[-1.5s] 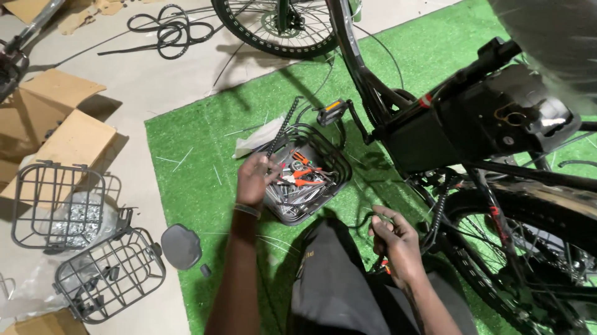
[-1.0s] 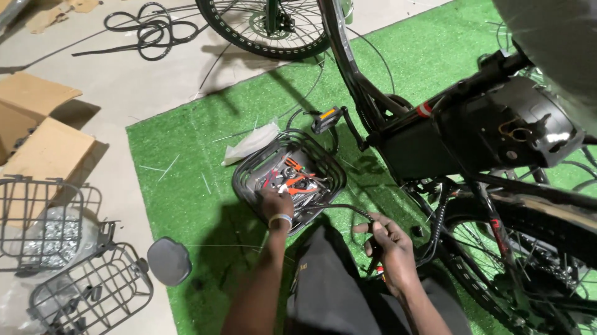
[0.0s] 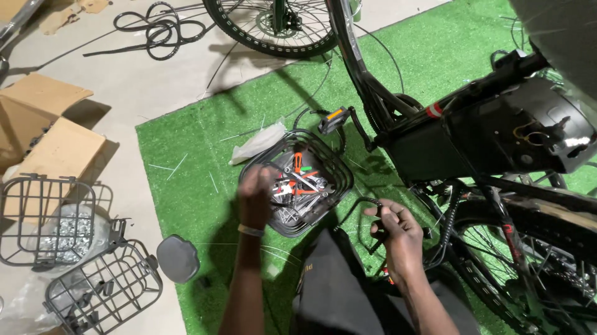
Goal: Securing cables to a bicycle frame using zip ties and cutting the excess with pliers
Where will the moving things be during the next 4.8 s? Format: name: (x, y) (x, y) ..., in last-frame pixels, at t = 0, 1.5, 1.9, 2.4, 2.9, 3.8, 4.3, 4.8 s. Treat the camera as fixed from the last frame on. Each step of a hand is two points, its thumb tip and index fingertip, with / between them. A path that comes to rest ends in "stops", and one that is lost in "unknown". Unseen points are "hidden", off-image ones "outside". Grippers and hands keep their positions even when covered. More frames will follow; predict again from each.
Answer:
short black spiral cable wrap: (362, 201) (339, 194) (322, 174) (365, 229) (466, 275) (394, 307) outside (299, 269)
left hand: (260, 172)/(275, 176) (298, 217)/(286, 214) (287, 213)/(296, 220) (342, 239)/(352, 243) (427, 262)/(432, 259) (396, 315)/(396, 307) (414, 333)/(414, 332) (298, 275)/(300, 264)
right hand: (387, 211)/(379, 202) (351, 202)/(345, 195) (329, 175)/(327, 164) (385, 216)/(373, 206) (515, 288)/(523, 276) (402, 304)/(405, 297) outside/(447, 332) (360, 290)/(361, 283)

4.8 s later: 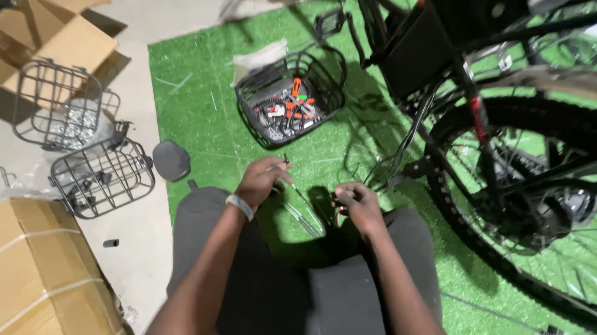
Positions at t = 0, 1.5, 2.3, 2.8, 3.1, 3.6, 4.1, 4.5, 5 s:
black bicycle basket with tools: (289, 99) (289, 99) (289, 99) (289, 99) (289, 99) (289, 99) (289, 99) (289, 99) (257, 119)
short black spiral cable wrap: (284, 164) (336, 193) (351, 187) (430, 241) (462, 280) (373, 213) (245, 163) (216, 143) (216, 142)
left hand: (281, 166)/(286, 162) (336, 201)/(334, 205) (344, 191)/(348, 191) (427, 235)/(426, 243) (458, 270)/(453, 278) (362, 216)/(365, 216) (249, 159)/(249, 166) (221, 153)/(223, 147) (223, 146)/(222, 142)
right hand: (337, 191)/(339, 188) (343, 196)/(339, 199) (352, 194)/(355, 190) (444, 261)/(446, 253) (458, 290)/(461, 287) (372, 232)/(371, 228) (267, 149)/(277, 140) (266, 155)/(264, 134) (251, 174)/(251, 171)

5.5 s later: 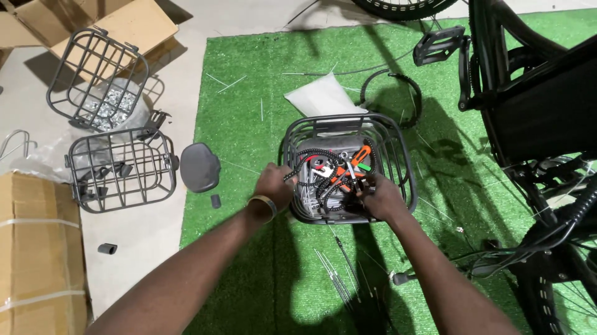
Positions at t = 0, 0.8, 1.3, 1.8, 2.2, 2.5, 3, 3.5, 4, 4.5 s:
black bicycle basket with tools: (347, 168) (347, 168) (347, 168) (347, 168) (347, 168) (347, 168) (345, 167) (345, 173) (338, 180) (342, 180)
silver wrench: (351, 170) (357, 169) (358, 184) (359, 192) (356, 189) (355, 186) (352, 181) stops
left hand: (294, 179)/(294, 179) (296, 190)/(292, 184) (298, 191)/(294, 183) (298, 193)/(293, 185) (300, 188)/(297, 182) (296, 191)/(296, 185) (297, 199)/(300, 177) (296, 173)/(273, 154) (301, 176)/(287, 177) (291, 170)/(283, 159)
right hand: (359, 197)/(364, 183) (348, 194)/(357, 178) (359, 185)/(358, 183) (371, 168)/(372, 162) (360, 170)/(372, 160) (354, 169)/(358, 170) (389, 144)/(413, 135) (394, 171)/(407, 170) (387, 166)/(396, 172) (405, 172)/(404, 189)

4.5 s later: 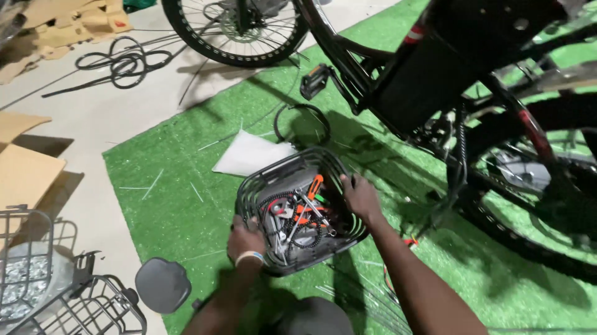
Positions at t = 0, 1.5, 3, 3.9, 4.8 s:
black bicycle basket with tools: (302, 210) (352, 306) (376, 308) (381, 329) (375, 308)
plastic bag of white zip ties: (250, 154) (338, 196) (360, 262) (369, 290) (347, 276)
left hand: (255, 227)/(242, 222) (298, 205)/(305, 196) (339, 316)/(354, 307) (329, 261)/(311, 243) (298, 278)/(295, 276)
right hand: (345, 177)/(352, 190) (427, 303)/(424, 305) (441, 319)/(444, 321) (459, 322)/(453, 329) (449, 314)/(443, 331)

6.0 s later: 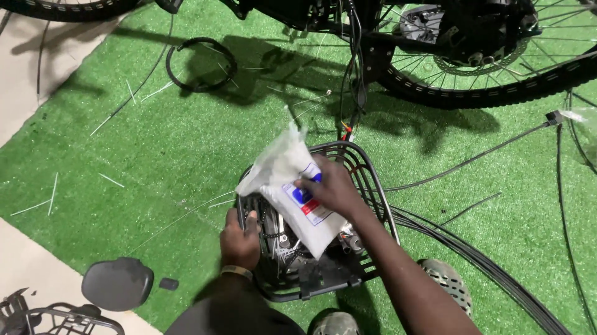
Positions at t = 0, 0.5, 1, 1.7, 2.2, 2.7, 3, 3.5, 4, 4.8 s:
black bicycle basket with tools: (317, 221) (319, 224) (319, 223) (322, 224) (323, 215) (275, 209) (185, 171) (168, 181) stops
plastic bag of white zip ties: (297, 191) (403, 112) (399, 134) (345, 201) (350, 197) (290, 179) (196, 142) (184, 136) stops
red and grey scissors: hidden (287, 207) (287, 207) (285, 196) (285, 210) (211, 228) (129, 194) (215, 68) (310, 112) (290, 127)
short black spiral cable wrap: hidden hidden hidden hidden hidden hidden hidden (158, 85) (274, 143) (268, 132)
left hand: (253, 216)/(248, 221) (252, 216)/(249, 220) (250, 217)/(250, 221) (271, 225)/(278, 206) (274, 196)/(268, 188) (185, 222)/(199, 227) (106, 190)/(117, 197) (164, 66)/(191, 75) (261, 126)/(284, 117) (283, 125)/(285, 126)
right hand: (297, 189)/(305, 175) (412, 115)/(425, 105) (407, 134)/(418, 128) (344, 177)/(357, 161) (376, 172)/(378, 185) (311, 147)/(313, 154) (224, 122)/(235, 113) (220, 60)/(239, 75) (316, 115)/(302, 99) (320, 150)/(314, 137)

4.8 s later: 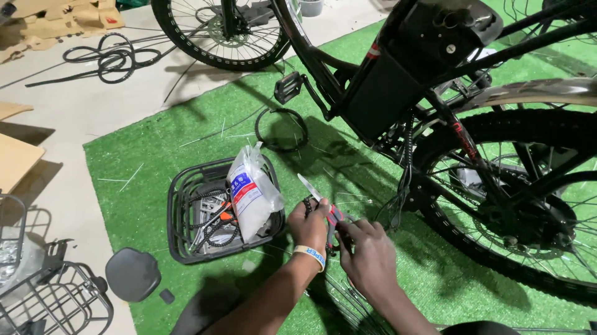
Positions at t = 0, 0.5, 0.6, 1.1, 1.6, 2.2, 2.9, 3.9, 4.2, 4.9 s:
red and grey scissors: (326, 210) (328, 211) (329, 211) (347, 211) (339, 225) (348, 221) (345, 223) (345, 222) (354, 228) (275, 218)
short black spiral cable wrap: (309, 205) (311, 208) (312, 207) (311, 186) (321, 189) (327, 189) (329, 189) (328, 190) (321, 193) (264, 238)
left hand: (323, 204)/(324, 206) (325, 206)/(326, 204) (325, 204)/(325, 203) (306, 196)/(312, 194) (317, 188)/(320, 191) (326, 195)/(328, 193) (327, 196)/(331, 192) (325, 192)/(330, 194) (316, 194)/(323, 191) (250, 210)/(255, 213)
right hand: (341, 239)/(341, 226) (344, 241)/(354, 230) (352, 243)/(352, 228) (347, 236)/(348, 238) (337, 240)/(352, 255) (346, 240)/(359, 248) (338, 242)/(355, 255) (338, 241)/(351, 254) (348, 246)/(351, 252) (280, 227)/(282, 226)

